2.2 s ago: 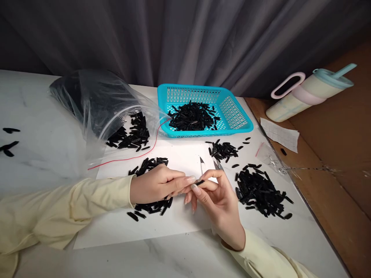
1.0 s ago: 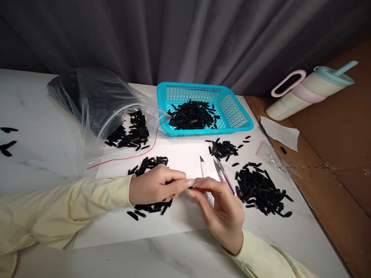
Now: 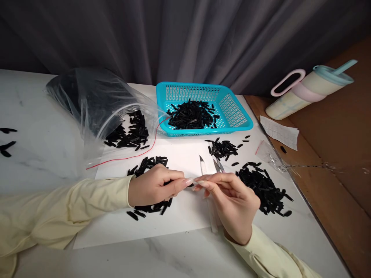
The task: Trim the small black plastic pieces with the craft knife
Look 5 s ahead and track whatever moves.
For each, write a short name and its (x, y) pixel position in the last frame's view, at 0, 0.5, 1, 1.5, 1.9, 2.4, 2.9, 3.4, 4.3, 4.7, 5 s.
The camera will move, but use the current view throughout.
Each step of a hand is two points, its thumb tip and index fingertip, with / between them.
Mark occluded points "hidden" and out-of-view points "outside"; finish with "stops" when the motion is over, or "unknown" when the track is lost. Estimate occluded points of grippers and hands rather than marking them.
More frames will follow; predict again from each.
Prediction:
white craft knife: (208, 193) (208, 193) (208, 193) (208, 193) (208, 193) (208, 193) (208, 193) (208, 193) (210, 191) (230, 168) (238, 160)
small black plastic piece: (192, 185) (186, 185) (186, 186) (188, 184) (187, 184) (186, 184) (186, 185) (186, 183) (185, 182) (185, 180) (186, 178)
handful of black plastic pieces: (168, 182) (165, 192) (166, 191) (165, 191) (164, 191) (164, 192) (164, 192) (164, 192) (164, 190) (164, 189) (165, 187)
left hand: (190, 181)/(172, 195) (192, 176)/(171, 192) (191, 174)/(170, 195) (190, 174)/(169, 195) (190, 174)/(167, 198) (191, 174)/(168, 199) (191, 176)/(169, 197) (191, 175)/(170, 195) (187, 174)/(168, 192) (188, 173)/(169, 190) (188, 170)/(170, 186)
right hand: (203, 180)/(206, 184) (194, 189)/(190, 188) (195, 190)/(190, 192) (197, 189)/(191, 193) (195, 188)/(191, 194) (195, 186)/(189, 195) (195, 187)/(189, 196) (194, 185)/(189, 194) (208, 181)/(201, 164) (243, 167)/(239, 157) (232, 157)/(243, 154)

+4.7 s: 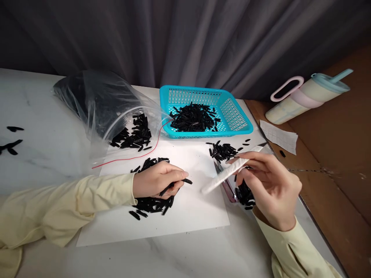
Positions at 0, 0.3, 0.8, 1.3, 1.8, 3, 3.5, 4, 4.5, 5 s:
white craft knife: (231, 170) (238, 162) (244, 162) (270, 187) (260, 202) (215, 213) (201, 220) (239, 204) (266, 178) (212, 178)
small black plastic piece: (187, 181) (188, 178) (187, 176) (186, 173) (183, 169) (181, 168) (180, 164) (181, 164) hidden hidden
handful of black plastic pieces: (166, 188) (168, 187) (168, 186) (168, 185) (166, 185) (167, 183) (168, 179) (167, 181) (171, 177) (175, 172)
left hand: (190, 174)/(172, 190) (190, 171)/(172, 186) (191, 168)/(173, 182) (186, 165)/(172, 181) (182, 162)/(170, 181) (182, 160)/(172, 178) (180, 157)/(172, 175) (182, 157)/(172, 175) (197, 129)/(183, 147) (197, 119)/(185, 125)
right hand: (243, 169)/(240, 159) (233, 160)/(243, 156) (212, 168)/(217, 183) (207, 175)/(205, 180) (194, 176)/(199, 187) (191, 181)/(183, 180) (188, 183)/(177, 181) (195, 163)/(196, 171) (210, 169)/(205, 177) (219, 176)/(211, 181)

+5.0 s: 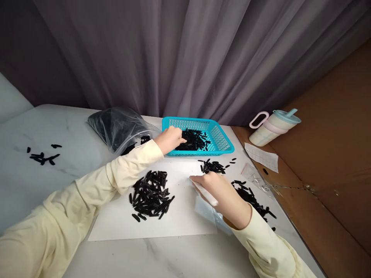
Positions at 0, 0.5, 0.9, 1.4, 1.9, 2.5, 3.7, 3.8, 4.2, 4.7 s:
white craft knife: (203, 192) (178, 212) (180, 208) stops
small black plastic piece: hidden hidden hidden (177, 186) (177, 186) (176, 186) (190, 178) (190, 176) (190, 184) (186, 183)
left hand: (189, 142)/(180, 146) (190, 161)/(182, 173) (190, 173)/(181, 184) (188, 176)/(183, 185) (187, 175)/(182, 183) (185, 170)/(182, 179) (187, 177)/(177, 183) (187, 174)/(173, 182) (188, 176)/(176, 192) (186, 176)/(172, 190)
right hand: (206, 186)/(200, 191) (180, 189)/(190, 196) (176, 193)/(175, 201) (179, 191)/(177, 197) (179, 191)/(175, 189) (181, 191)/(175, 190) (190, 185)/(190, 170) (194, 182)/(191, 171) (187, 186)/(192, 184) (184, 187)/(187, 184)

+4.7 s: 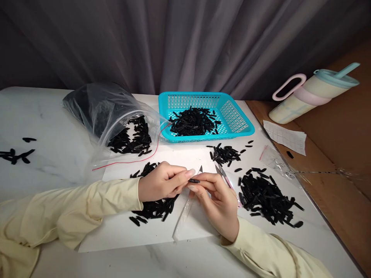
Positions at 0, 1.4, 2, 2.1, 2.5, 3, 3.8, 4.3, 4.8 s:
right hand: (192, 185)/(195, 181) (195, 185)/(189, 181) (197, 185)/(189, 178) (197, 185)/(189, 178) (197, 185)/(189, 178) (196, 185)/(189, 182) (197, 185)/(189, 183) (197, 185)/(188, 182) (295, 193)/(283, 191)

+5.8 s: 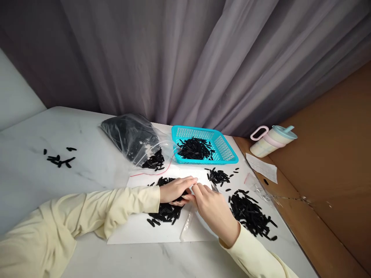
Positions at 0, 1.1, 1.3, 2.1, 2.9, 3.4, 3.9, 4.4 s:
small black plastic piece: hidden (197, 195) (199, 196) (197, 195) (198, 196) (199, 198) (205, 200) (203, 201)
left hand: (198, 179)/(196, 191) (201, 184)/(201, 193) (201, 186)/(194, 197) (201, 188)/(187, 199) (201, 189)/(185, 200) (202, 189)/(186, 203) (202, 191)/(186, 201) (203, 197)/(190, 208)
right hand: (186, 194)/(191, 192) (202, 200)/(199, 207) (205, 200)/(202, 206) (201, 199)/(195, 199) (199, 201)/(199, 193) (200, 204)/(201, 192) (200, 200)/(208, 201) (199, 200)/(208, 211)

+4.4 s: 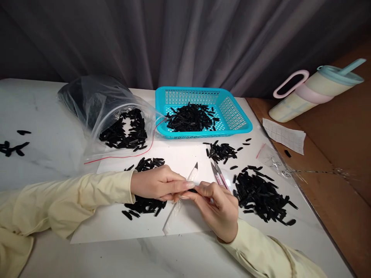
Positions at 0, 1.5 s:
left hand: (192, 184)/(174, 199) (189, 175)/(167, 191)
right hand: (187, 189)/(200, 202) (198, 189)/(193, 189)

